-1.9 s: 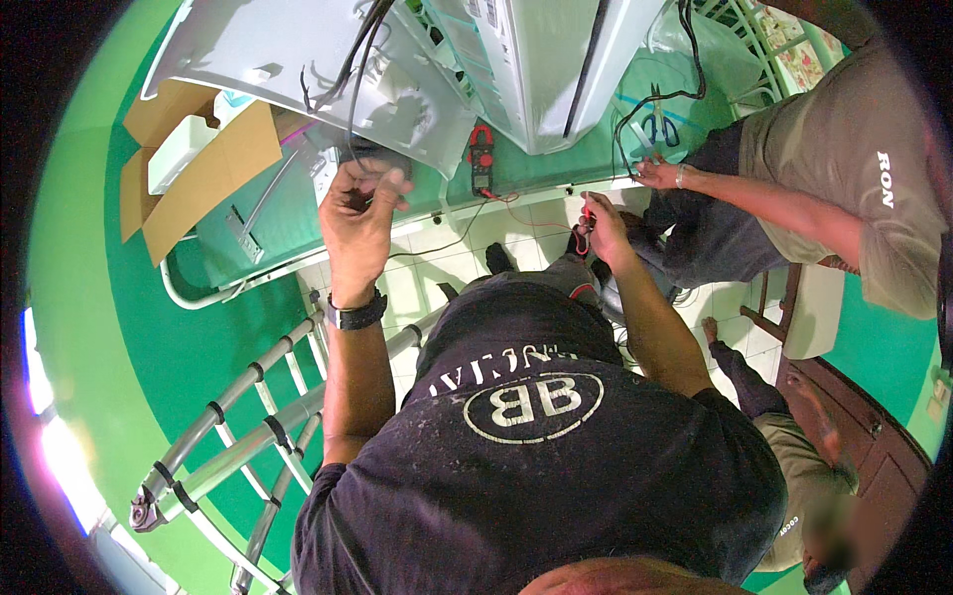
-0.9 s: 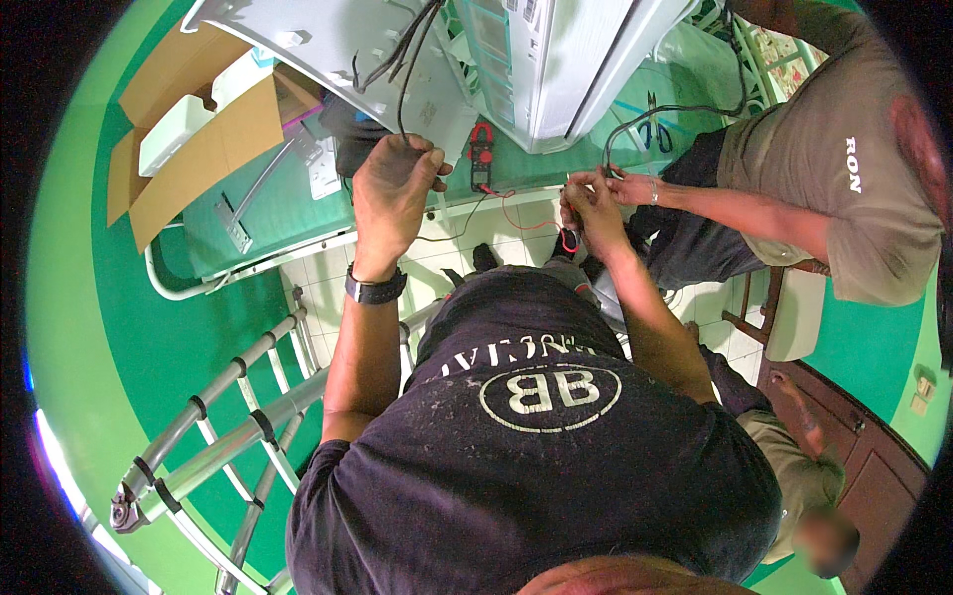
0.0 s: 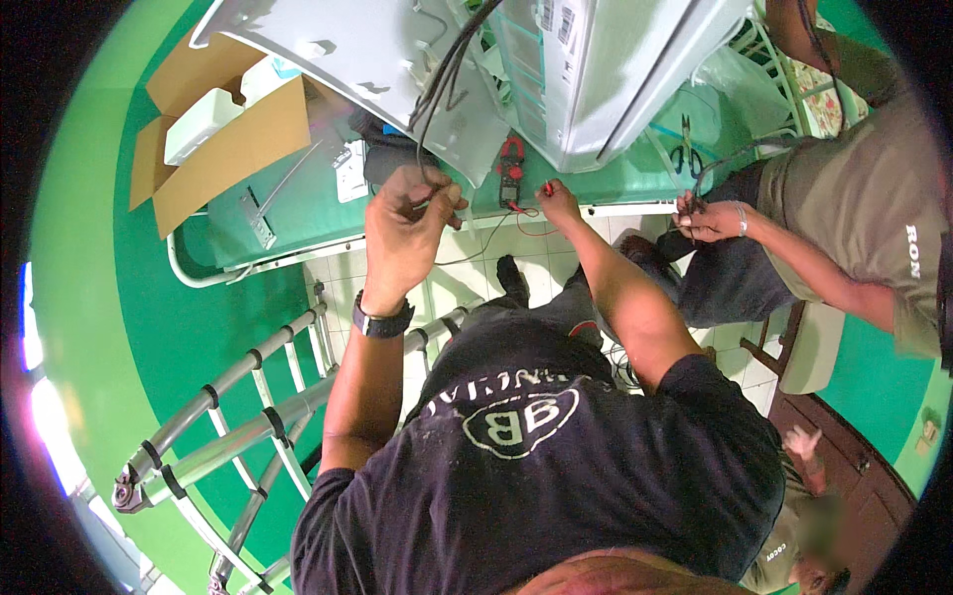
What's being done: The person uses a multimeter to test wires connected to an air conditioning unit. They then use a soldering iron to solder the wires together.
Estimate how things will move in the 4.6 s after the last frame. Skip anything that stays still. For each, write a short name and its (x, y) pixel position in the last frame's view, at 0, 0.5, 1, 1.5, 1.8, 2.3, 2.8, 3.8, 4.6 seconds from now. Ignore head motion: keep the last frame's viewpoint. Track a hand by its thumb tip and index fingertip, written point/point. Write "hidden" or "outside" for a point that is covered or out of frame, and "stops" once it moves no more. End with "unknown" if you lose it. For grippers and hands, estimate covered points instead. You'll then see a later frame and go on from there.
red multimeter probe: (548, 189) (519, 172) (568, 223) (668, 258) (664, 251) (663, 242) (664, 239) (682, 238) (680, 233)
black multimeter probe: (421, 204) (411, 218) (416, 214) (447, 196) (465, 186) stops
black air conditioner wire: (424, 126) (422, 143) (426, 131) (438, 94) (439, 84) (435, 91) (436, 98) (434, 91) (435, 90)
left hand: (450, 191)/(447, 188) (448, 205)/(433, 206) (449, 197)/(444, 195) (484, 173)/(471, 168) (506, 181)/(491, 173) stops
right hand: (537, 190)/(544, 187) (511, 176)/(520, 166) (571, 217)/(566, 212) (660, 260)/(662, 251) (659, 255)/(661, 248) (659, 249)/(658, 241) (659, 242)/(658, 235) (679, 242)/(677, 240) (676, 240)/(674, 238)

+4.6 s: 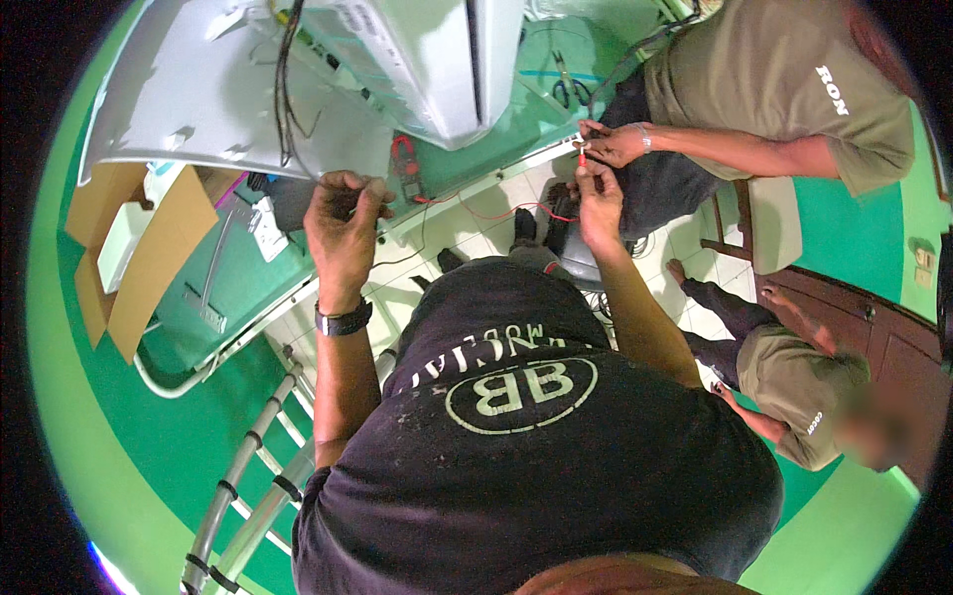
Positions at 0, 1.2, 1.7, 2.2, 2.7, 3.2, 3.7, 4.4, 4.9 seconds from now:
red multimeter probe: (582, 161) (599, 170) (598, 170) (603, 171) (611, 163) (610, 161) (611, 164) (626, 189) (640, 189)
black air conditioner wire: (289, 126) (289, 131) (285, 125) (288, 124) (293, 126) (292, 125) (288, 124) (285, 121) (257, 113)
right hand: (581, 168)/(579, 167) (598, 175)/(599, 174) (595, 176)/(596, 175) (601, 176)/(603, 174) (607, 170)/(609, 167) (607, 169)/(609, 168) (606, 163)/(606, 168) (611, 189)/(611, 182) (622, 186)/(622, 181)

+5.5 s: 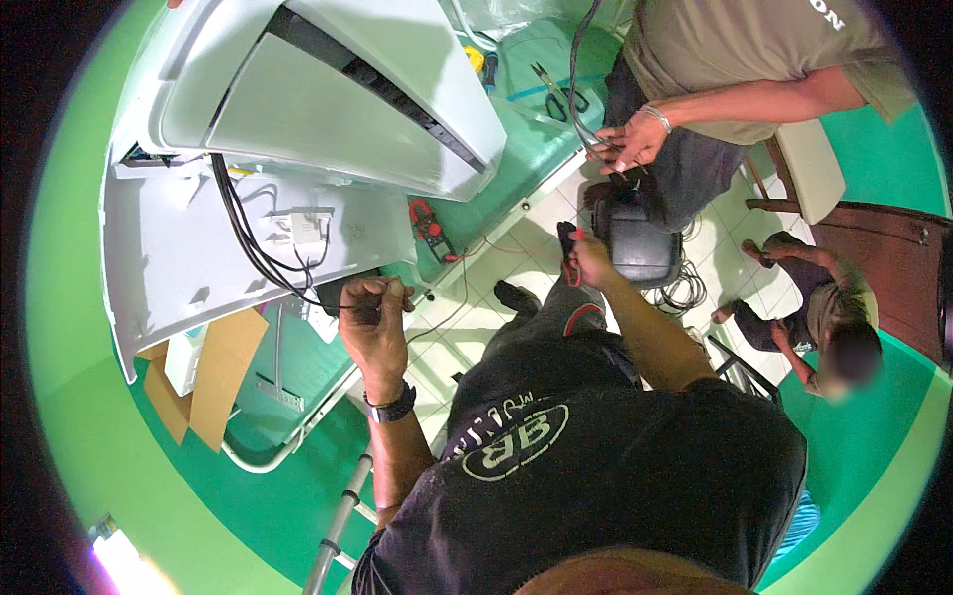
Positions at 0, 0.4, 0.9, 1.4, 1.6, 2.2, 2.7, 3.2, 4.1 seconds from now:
red multimeter probe: (573, 241) hidden hidden hidden hidden (514, 139) stops
black multimeter probe: (369, 309) (359, 316) hidden hidden hidden (337, 321) (403, 284) (477, 206) (485, 213)
pliers with gray and blue handles: hidden hidden (271, 295) (291, 261) (306, 263) (386, 273) (539, 294) (640, 326) (718, 277)
black air conditioner wire: (268, 268) (277, 245) (327, 198) (302, 211) (293, 216) (265, 232) (291, 225) (344, 173) (347, 190)
left hand: (395, 283)/(381, 284) (379, 288)/(369, 290) (378, 287)/(366, 284) (358, 331)/(347, 314) (347, 325)/(336, 321) (370, 308)/(358, 301) (428, 265)/(422, 260) (514, 193)/(513, 182) (516, 195)/(525, 185)
right hand: (578, 231)/(573, 228) (518, 124)/(529, 121) (447, 294)/(441, 283) (341, 257)/(329, 234) (354, 222)/(351, 200) (353, 293)/(351, 285) (552, 289)/(541, 268) (599, 290)/(601, 252) (681, 263)/(676, 242)

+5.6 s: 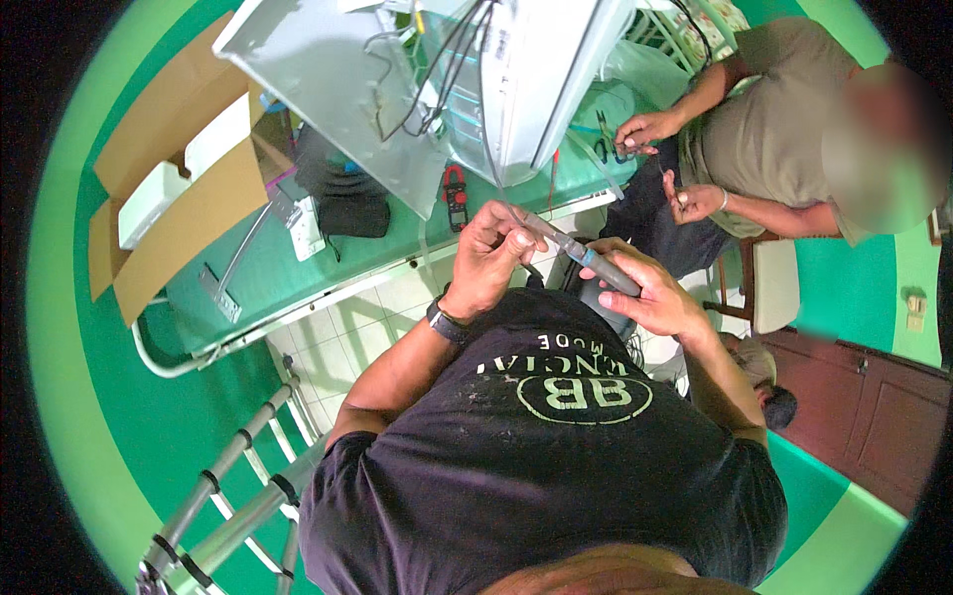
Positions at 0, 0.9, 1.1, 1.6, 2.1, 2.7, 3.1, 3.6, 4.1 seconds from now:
black multimeter probe: (530, 272) (515, 296) (515, 296) (510, 290) (511, 284) (504, 288) (509, 280) (517, 272) (517, 276)
pliers with gray and blue handles: (581, 253) (562, 238) (564, 236) (566, 232) (559, 230) (562, 233) (564, 220) (569, 229) (553, 224)
black air conditioner wire: (482, 119) (450, 147) (448, 142) (449, 126) (446, 117) (448, 122) (444, 111) (449, 100) (453, 98)
left hand: (528, 228)/(522, 228) (484, 217)/(487, 229) (487, 216)/(488, 229) (492, 214)/(492, 222) (488, 209)/(490, 219) (491, 212)/(494, 219) (489, 206)/(494, 212) (485, 201)/(499, 190) (487, 207)/(492, 209)
right hand: (601, 302)/(590, 275) (589, 280)/(575, 261) (595, 275)/(579, 258) (606, 266)/(583, 252) (601, 273)/(573, 251) (604, 268)/(577, 254) (596, 275)/(572, 251) (587, 279)/(568, 246) (581, 269)/(565, 247)

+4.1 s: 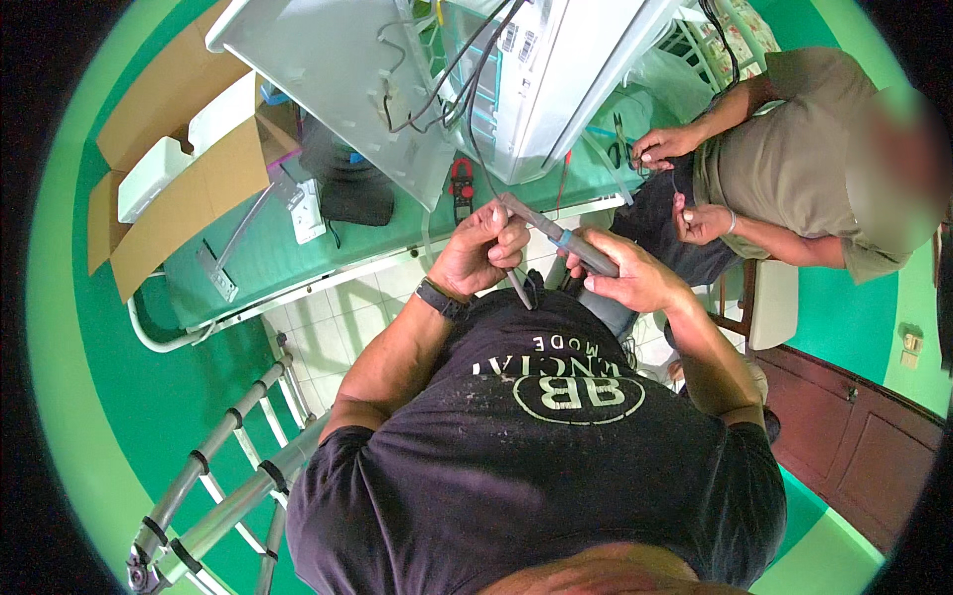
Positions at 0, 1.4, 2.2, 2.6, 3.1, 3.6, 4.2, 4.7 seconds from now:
black multimeter probe: (520, 289) (633, 216) (630, 280) hidden hidden hidden hidden (527, 255)
pliers with gray and blue handles: (561, 237) (676, 277) (653, 311) (651, 314) (649, 312) (646, 313) (648, 313) (618, 301)
black air conditioner wire: (471, 107) (491, 40) stops
left hand: (495, 215)/(500, 217) (661, 196)/(661, 207) (658, 273)/(659, 271) (658, 277)/(659, 273) (659, 274)/(660, 272) (657, 273)/(658, 271) (656, 266)/(657, 266) (534, 236)/(540, 223)
right hand: (585, 285)/(571, 260) (660, 326)/(668, 302) (626, 348)/(638, 328) (626, 350)/(638, 331) (621, 351)/(633, 328) (619, 349)/(631, 332) (627, 353)/(637, 321) (625, 347)/(623, 326)

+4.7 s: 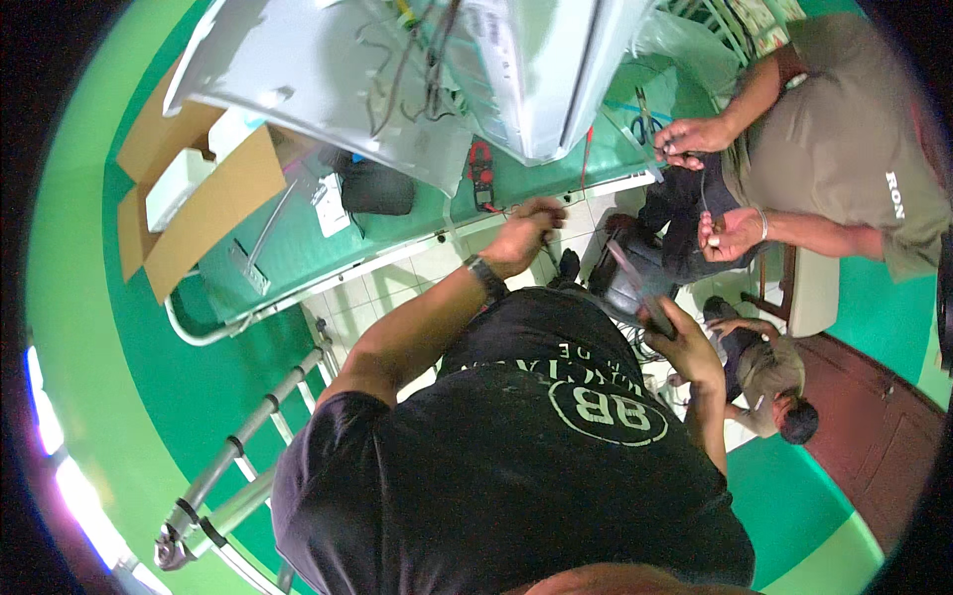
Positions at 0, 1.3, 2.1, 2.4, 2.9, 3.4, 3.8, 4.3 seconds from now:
red multimeter probe: (590, 137) (590, 137) (604, 156) (607, 209) (603, 220) (503, 130) (562, 172) (570, 152)
black multimeter probe: (546, 241) (436, 269) (438, 257) (407, 207) (389, 162) (413, 153) (443, 160) (434, 225)
black air conditioner wire: (395, 82) (395, 82) (395, 82) (395, 82) (395, 82) (395, 82) (430, 72) (413, 76)
black air conditioner wire: (437, 64) (437, 64) (437, 64) (437, 64) (437, 64) (455, 79) (461, 100) (456, 91)
black air conditioner wire: hidden hidden hidden hidden hidden (450, 72) (447, 79) (430, 81)
left hand: (553, 221)/(559, 207) (423, 230)/(430, 228) (411, 202)/(426, 189) (382, 165)/(401, 141) (413, 139)/(390, 104) (452, 144)/(436, 114) (484, 159)/(478, 148) (444, 152)/(448, 173)
right hand: (646, 339)/(645, 317) (546, 239)/(541, 244) (597, 168)/(607, 165) (607, 217)/(610, 214) (590, 220)/(595, 213) (471, 143)/(473, 122) (524, 172)/(522, 156) (555, 141)/(558, 131)

